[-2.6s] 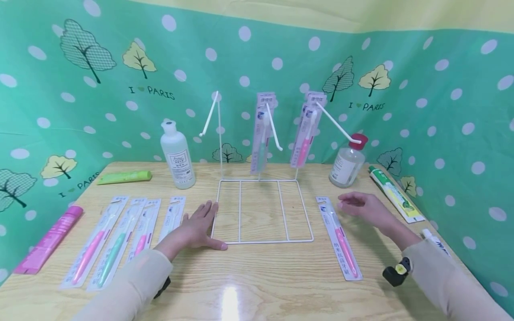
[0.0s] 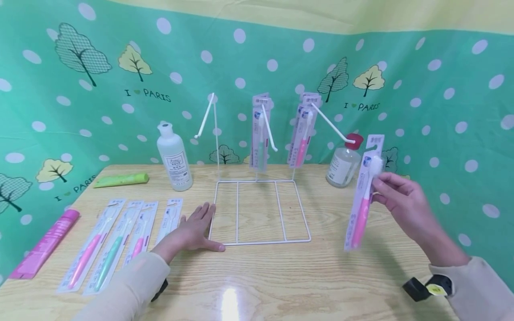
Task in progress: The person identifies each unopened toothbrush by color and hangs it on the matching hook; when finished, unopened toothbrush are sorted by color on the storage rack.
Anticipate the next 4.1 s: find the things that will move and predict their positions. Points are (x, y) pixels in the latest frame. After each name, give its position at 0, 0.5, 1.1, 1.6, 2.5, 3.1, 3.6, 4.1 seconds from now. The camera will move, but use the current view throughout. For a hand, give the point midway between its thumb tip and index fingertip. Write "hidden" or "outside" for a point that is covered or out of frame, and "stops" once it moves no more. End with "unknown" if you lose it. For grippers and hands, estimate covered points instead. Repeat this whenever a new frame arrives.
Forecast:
packaged pink toothbrush: (365, 193) (348, 184) (323, 162) (310, 145) (306, 137) stops
right hand: (371, 184) (354, 178) (326, 152) (313, 136) (313, 141) (309, 186) (302, 217) (299, 224)

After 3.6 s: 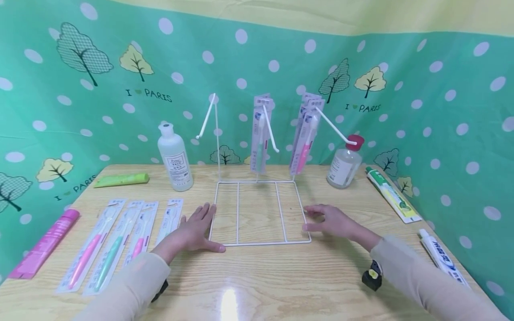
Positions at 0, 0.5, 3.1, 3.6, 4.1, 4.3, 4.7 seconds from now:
packaged pink toothbrush: hidden hidden (93, 242) (95, 218) (163, 201) (193, 198) (261, 200)

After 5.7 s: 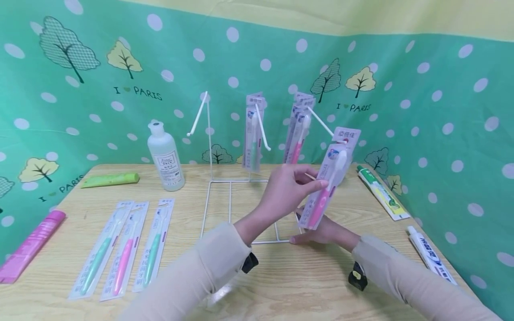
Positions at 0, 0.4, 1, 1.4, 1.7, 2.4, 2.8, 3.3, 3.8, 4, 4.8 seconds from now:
packaged pink toothbrush: (328, 180) (319, 171) (308, 150) (303, 143) stops
left hand: (324, 184) (314, 172) (303, 150) (298, 144) (297, 143) (295, 148) (282, 162) (222, 187) (119, 208) (101, 218) (100, 236)

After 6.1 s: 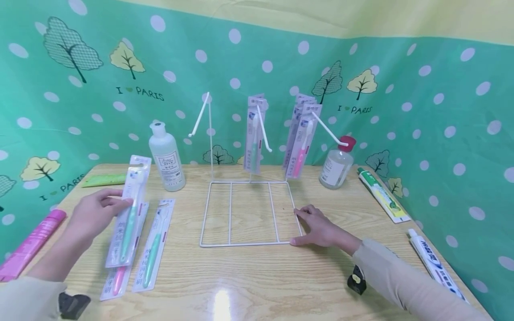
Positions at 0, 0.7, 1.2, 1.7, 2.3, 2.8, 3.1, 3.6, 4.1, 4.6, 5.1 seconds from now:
packaged green toothbrush: (129, 211) (219, 203) (258, 201) (265, 186) (258, 168) (256, 150) (253, 145) (255, 141) stops
left hand: (123, 197) (211, 202) (248, 206) (256, 192) (250, 171) (248, 151) (247, 145) (248, 141) (238, 154) (205, 167) (143, 190)

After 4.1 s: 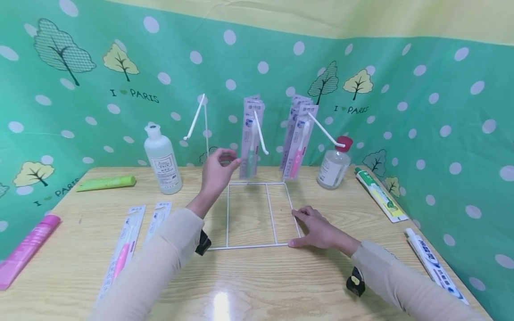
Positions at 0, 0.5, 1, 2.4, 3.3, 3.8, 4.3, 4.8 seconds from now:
packaged pink toothbrush: (123, 253) (123, 253) (123, 253) (122, 254) (118, 252) (123, 228) (174, 219) (222, 217)
left hand: (235, 156) (201, 169) (138, 193) (119, 240) (117, 231) (121, 210) (169, 208) (220, 210)

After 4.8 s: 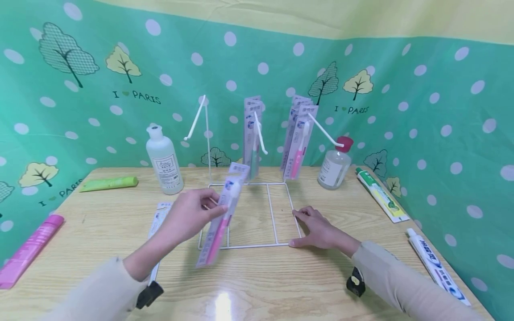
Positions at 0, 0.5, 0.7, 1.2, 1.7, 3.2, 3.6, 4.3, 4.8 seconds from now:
packaged pink toothbrush: (222, 216) (285, 205) (307, 201) (328, 186) (317, 176) (301, 147) stops
left hand: (220, 209) (282, 207) (304, 203) (324, 187) (314, 173) (297, 147) (286, 160) (208, 195) (155, 217)

